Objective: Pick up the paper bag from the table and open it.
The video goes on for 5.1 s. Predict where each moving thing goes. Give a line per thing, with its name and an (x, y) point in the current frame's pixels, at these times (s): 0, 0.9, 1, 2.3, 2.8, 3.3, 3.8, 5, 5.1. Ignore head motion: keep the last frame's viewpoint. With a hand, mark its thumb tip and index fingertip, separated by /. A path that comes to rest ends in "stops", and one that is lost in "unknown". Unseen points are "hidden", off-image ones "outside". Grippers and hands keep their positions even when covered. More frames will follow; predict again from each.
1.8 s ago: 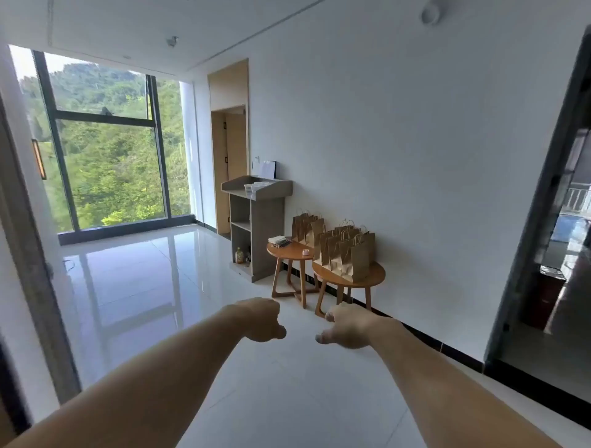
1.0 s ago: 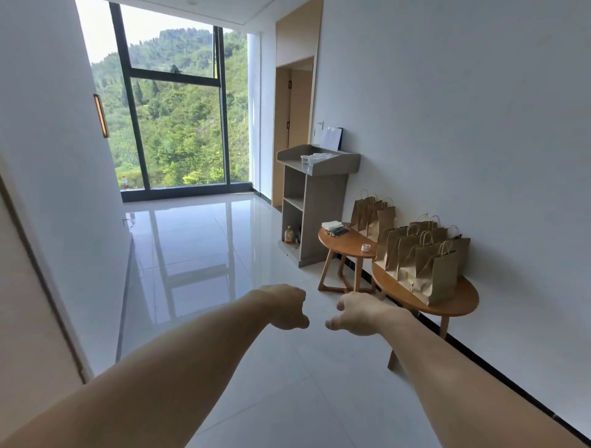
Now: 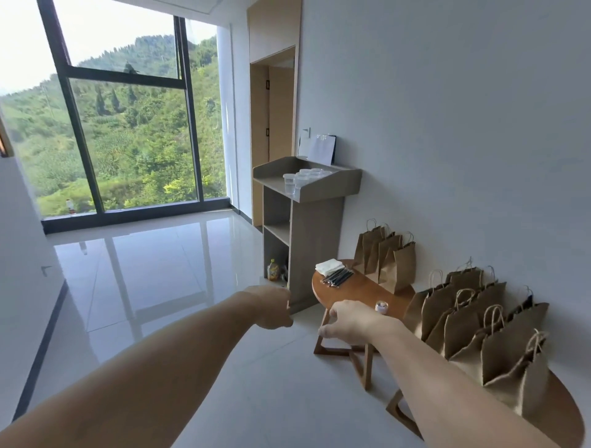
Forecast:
brown paper bag: (399, 267) (399, 267) (399, 267) (399, 267) (398, 261) (395, 247) (357, 257) stops
left hand: (292, 317)/(288, 298) (305, 222)/(304, 219) (311, 219)/(311, 216) (374, 227)/(377, 229) (380, 230)/(384, 232) (382, 227)/(385, 229) (353, 246)/(359, 250) (353, 261)/(347, 263) (351, 261)/(347, 263)
right hand: (316, 331)/(329, 323) (317, 230)/(325, 231) (321, 227)/(329, 228) (383, 233)/(389, 243) (397, 244)/(395, 247) (397, 234)/(395, 234) (359, 249)/(359, 249) (357, 258)/(356, 262) (359, 259)/(359, 261)

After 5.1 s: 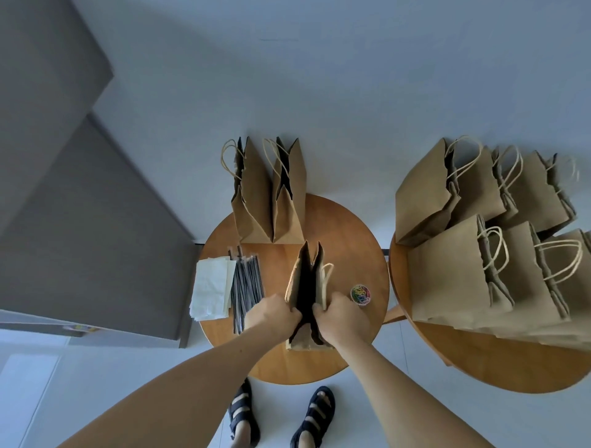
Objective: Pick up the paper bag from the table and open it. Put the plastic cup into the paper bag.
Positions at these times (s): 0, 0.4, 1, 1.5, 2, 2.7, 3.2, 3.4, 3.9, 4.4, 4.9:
brown paper bag: (307, 296) (310, 302) (289, 308) (289, 308) (289, 308) (289, 308) (289, 308) (289, 308) (289, 308) (298, 311) (298, 309)
clear lidded plastic cup: hidden hidden hidden outside outside outside outside outside (325, 237) (314, 252) (304, 308)
left hand: (294, 306)/(285, 312) (283, 305)/(274, 306) (275, 250)/(276, 220) (67, 126)/(54, 67) outside outside outside outside (285, 313)/(280, 267) (281, 306)/(279, 317) (281, 313)/(280, 324)
right hand: (315, 299)/(326, 309) (338, 308)/(346, 309) (326, 253)/(331, 228) (112, 132)/(129, 96) outside outside outside outside (313, 249)/(330, 183) (301, 265)/(327, 210) (298, 331)/(299, 278)

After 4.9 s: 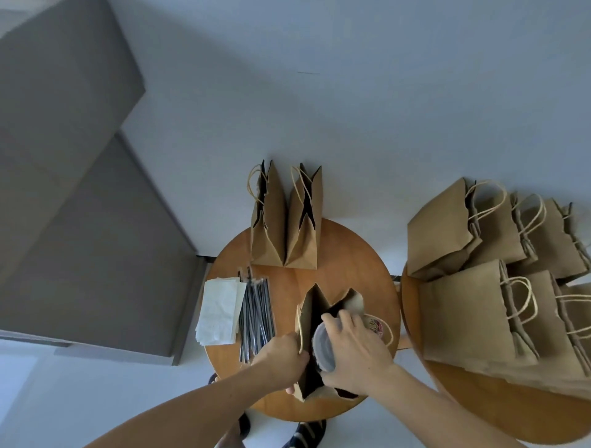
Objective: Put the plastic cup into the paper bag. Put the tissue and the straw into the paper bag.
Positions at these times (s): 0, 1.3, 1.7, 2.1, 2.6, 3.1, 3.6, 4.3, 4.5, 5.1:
white tissue: (221, 310) (221, 310) (221, 310) (221, 306) (220, 305) (222, 305) (221, 303) (215, 290) (222, 288) (286, 247)
wrapped black straw: hidden hidden hidden hidden hidden hidden (260, 306) (253, 293) (251, 282) (278, 252)
left hand: (301, 350)/(299, 361) (310, 382)/(313, 342) (204, 311)/(211, 307) (206, 298)/(210, 296) (204, 296)/(207, 294) (217, 303)/(218, 304) (217, 296)/(218, 295) (205, 285)/(211, 284) (215, 285)/(219, 284) (286, 242)/(289, 243)
right hand: (320, 372)/(322, 314) (331, 299)/(331, 306) (227, 299)/(234, 306) (228, 303)/(237, 307) (231, 302)/(231, 305) (244, 300)/(245, 303) (262, 313)/(264, 322) (246, 299)/(257, 303) (243, 293)/(250, 296) (277, 259)/(295, 241)

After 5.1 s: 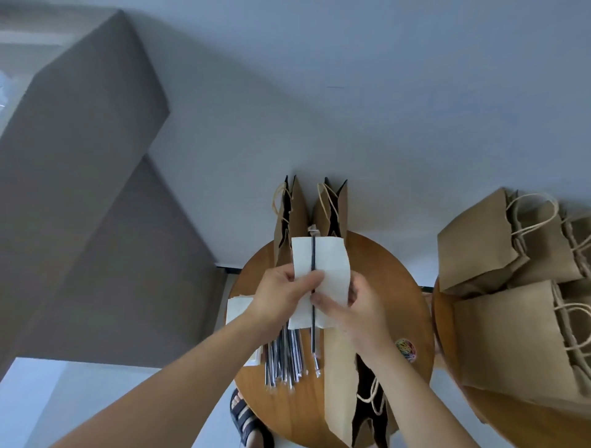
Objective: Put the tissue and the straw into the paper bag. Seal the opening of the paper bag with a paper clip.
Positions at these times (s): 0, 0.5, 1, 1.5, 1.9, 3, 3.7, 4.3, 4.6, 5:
brown paper bag: (356, 393) (356, 393) (355, 386) (359, 388) (357, 388) (355, 376) (350, 360) (352, 372) stops
white tissue: (320, 277) (421, 274) (374, 291) (400, 316) (376, 331) (364, 385) hidden hidden hidden hidden
wrapped black straw: (314, 286) (407, 281) (374, 302) (391, 323) (373, 350) (361, 386) hidden hidden hidden hidden
left hand: (320, 272)/(322, 272) (368, 285)/(363, 259) (352, 380)/(341, 373) (328, 377)/(332, 380) (330, 372)/(335, 370) (349, 381)/(342, 364) (390, 433)/(363, 375) (348, 382)/(361, 376) (349, 373)/(351, 365) (346, 368)/(350, 368)
right hand: (311, 292)/(329, 270) (400, 276)/(401, 270) (372, 293)/(374, 287) (395, 313)/(397, 315) (367, 345)/(369, 340) (379, 363)/(390, 323) (395, 356)/(385, 357) (426, 353)/(425, 359) (412, 349)/(412, 358) (411, 349)/(411, 357)

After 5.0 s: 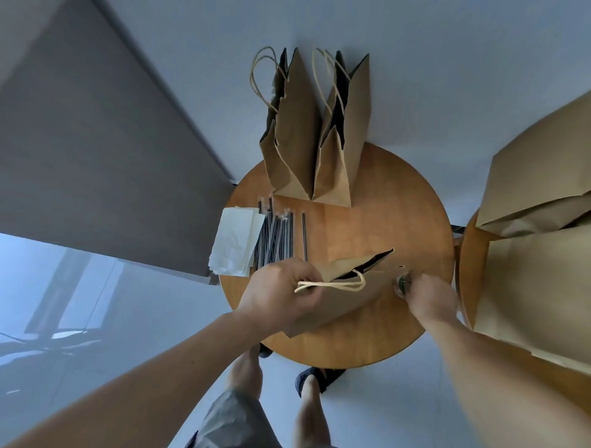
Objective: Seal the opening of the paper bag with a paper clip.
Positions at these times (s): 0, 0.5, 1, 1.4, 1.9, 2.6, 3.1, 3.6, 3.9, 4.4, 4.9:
brown paper bag: (337, 294) (331, 300) (323, 307) (319, 306) (318, 304) (319, 305) (318, 308) (314, 306) (317, 305) (325, 304) (331, 304)
paper clip: hidden (414, 277) (350, 298) (344, 281) (333, 270) (332, 271) (327, 274) hidden hidden hidden hidden
left hand: (316, 288)/(320, 289) (318, 289)/(320, 291) (318, 280)/(318, 286) (320, 280)/(302, 292) (319, 277)/(310, 288) (318, 276)/(305, 288) (317, 273)/(311, 282) (311, 271)/(308, 278) (313, 270)/(295, 290) (319, 277)/(306, 292) (274, 309)/(279, 291)
right hand: (416, 284)/(415, 292) (423, 280)/(410, 272) (355, 299)/(353, 304) (339, 282)/(343, 276) (331, 274)/(328, 266) (336, 277)/(339, 269) (324, 275)/(320, 275) (325, 273)/(318, 270) (321, 270)/(323, 267) (323, 277)/(325, 272) (376, 280)/(367, 252)

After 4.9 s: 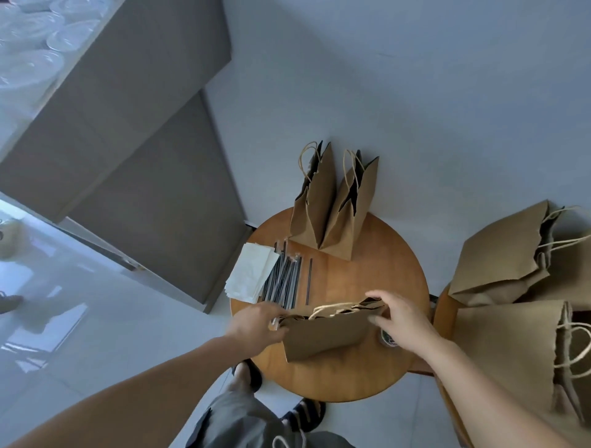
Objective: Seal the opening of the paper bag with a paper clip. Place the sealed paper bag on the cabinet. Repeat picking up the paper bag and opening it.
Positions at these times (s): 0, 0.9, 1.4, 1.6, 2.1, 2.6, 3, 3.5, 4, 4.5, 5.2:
brown paper bag: (331, 331) (132, 340) hidden hidden outside outside outside outside outside hidden hidden
paper clip: hidden (78, 267) hidden hidden outside outside outside outside outside hidden hidden
left hand: (287, 327)/(291, 314) (73, 254)/(69, 288) unknown
right hand: (367, 317)/(363, 295) (277, 229)/(290, 242) unknown

